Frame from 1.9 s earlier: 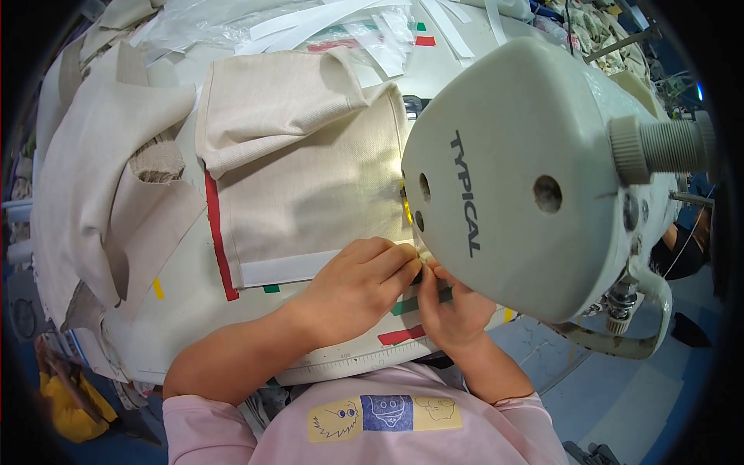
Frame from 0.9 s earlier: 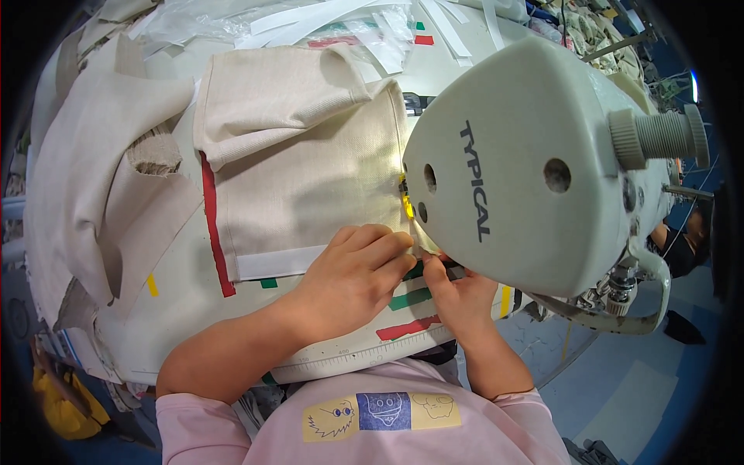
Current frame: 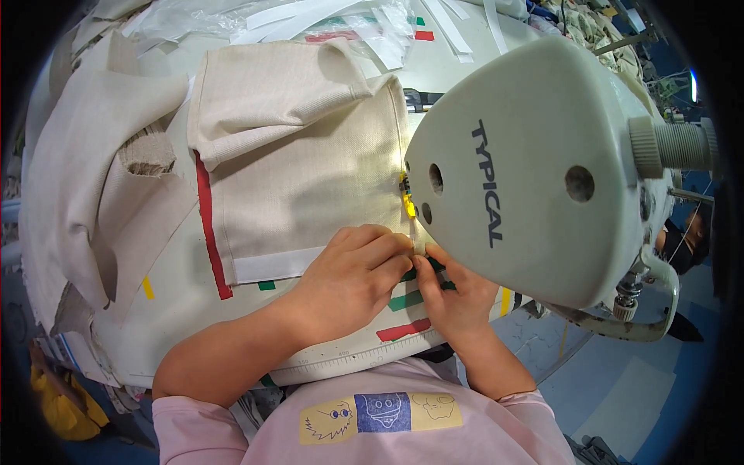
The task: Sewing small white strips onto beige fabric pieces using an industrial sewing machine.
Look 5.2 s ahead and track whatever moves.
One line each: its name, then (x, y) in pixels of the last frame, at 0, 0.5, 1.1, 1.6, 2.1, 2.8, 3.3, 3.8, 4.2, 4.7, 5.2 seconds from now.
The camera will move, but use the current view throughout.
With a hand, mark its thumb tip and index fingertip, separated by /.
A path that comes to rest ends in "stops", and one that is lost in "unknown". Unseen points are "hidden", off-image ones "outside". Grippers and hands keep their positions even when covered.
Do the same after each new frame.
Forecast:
beige fabric piece with white strip: (300, 170) (300, 170) (300, 170) (300, 170) (303, 175) (296, 168) (258, 167) (254, 161) (263, 158) (258, 151) (285, 158)
left hand: (387, 282)/(405, 265) (390, 285)/(407, 263) (393, 287)/(411, 255) (389, 289)/(406, 263) (379, 285)/(402, 263) (368, 282)/(407, 256) (355, 240)/(374, 213) (391, 169)/(396, 140) (388, 156)/(388, 126) (373, 181)/(381, 159) (367, 276)/(380, 260)
right hand: (417, 260)/(426, 247) (425, 259)/(427, 254) (422, 265)/(426, 265) (421, 267)/(420, 264) (424, 288)/(415, 262) (422, 283)/(414, 255) (412, 284)/(408, 268) (422, 274)/(413, 264) (418, 281)/(422, 253) (396, 276)/(419, 238) (408, 256)/(406, 258)

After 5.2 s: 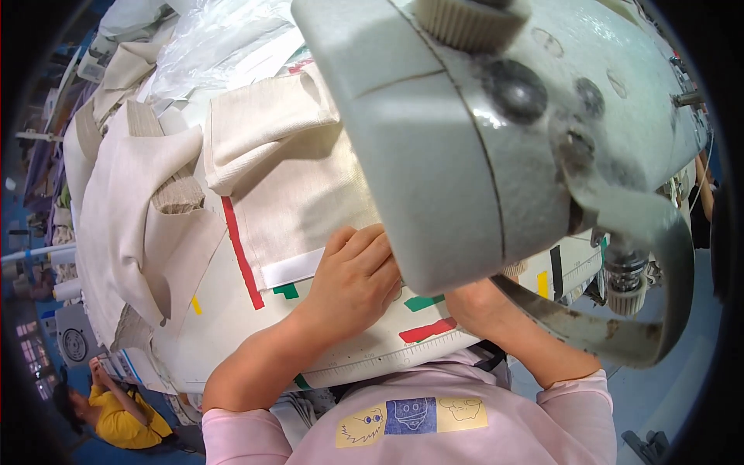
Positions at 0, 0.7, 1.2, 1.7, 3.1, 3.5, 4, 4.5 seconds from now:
beige fabric piece with white strip: (296, 180) (290, 178) (267, 175) (264, 170) (268, 169) (290, 159) (293, 164) (292, 165)
left hand: (391, 279)/(400, 261) (386, 286)/(395, 272) (387, 256)/(396, 238) (385, 249)/(384, 240) (371, 243)/(393, 219) (372, 231)/(384, 207) (385, 240)/(393, 223) (389, 243)/(396, 228)
right hand: (432, 254)/(430, 256) (438, 262)/(424, 232) (423, 265)/(420, 240) (412, 287)/(410, 253) (367, 240)/(375, 195) (393, 204)/(400, 166) (419, 196)/(427, 164) (443, 201)/(452, 174)

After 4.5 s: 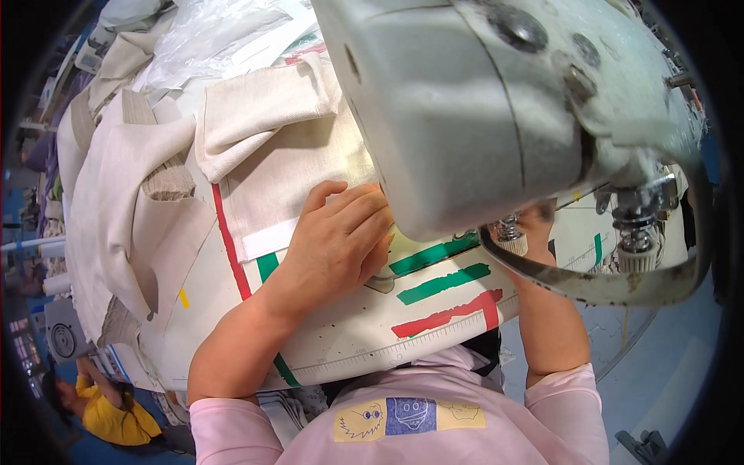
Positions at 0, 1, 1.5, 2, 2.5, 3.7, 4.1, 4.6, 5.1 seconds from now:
beige fabric piece with white strip: (286, 153) (313, 284) (315, 301) (316, 300) (314, 305) (310, 306) (302, 295) (311, 297) (315, 302)
left hand: (382, 235)/(390, 219) (382, 383)/(380, 351) (395, 264)/(393, 220) (404, 273)/(397, 229) (409, 283)/(402, 233) (396, 264)/(391, 212) (230, 273)/(208, 242) (326, 288)/(311, 250) (423, 329)/(437, 291)
right hand: (437, 195)/(446, 168) (486, 180)/(491, 186) (481, 185)/(490, 173) (467, 195)/(475, 173) (470, 190)/(478, 170) (461, 278)/(473, 250) (443, 348)/(433, 338) (450, 340)/(442, 334) (462, 343)/(456, 337)

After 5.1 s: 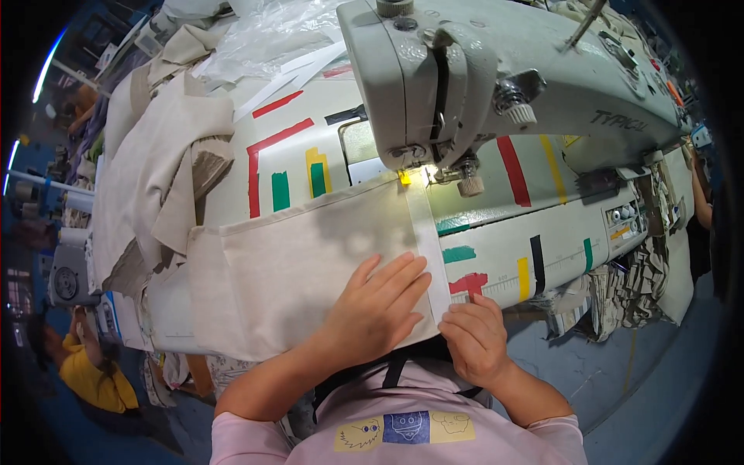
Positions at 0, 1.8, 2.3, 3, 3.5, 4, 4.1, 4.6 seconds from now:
beige fabric piece with white strip: (316, 273) (256, 193) (241, 184) (267, 175) (282, 164) stops
left hand: (412, 315)/(427, 276) (370, 249)/(388, 220) unknown
right hand: (449, 336)/(443, 325) (416, 246)/(405, 230) (420, 237)/(411, 210) (410, 235)/(403, 218) (391, 188)/(384, 166) (437, 181)/(422, 154) (461, 182)/(443, 155) (451, 196)/(446, 172)

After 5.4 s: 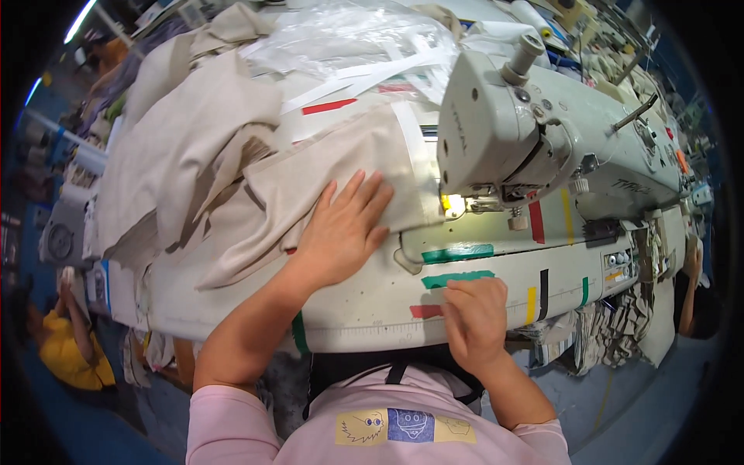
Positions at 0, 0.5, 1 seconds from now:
beige fabric piece with white strip: (325, 184) (295, 290) (243, 348)
left hand: (379, 236)/(384, 189) (297, 344)/(293, 312) (168, 388)/(160, 373)
right hand: (445, 307)/(447, 292) (397, 349)/(385, 340) (339, 381)/(324, 379)

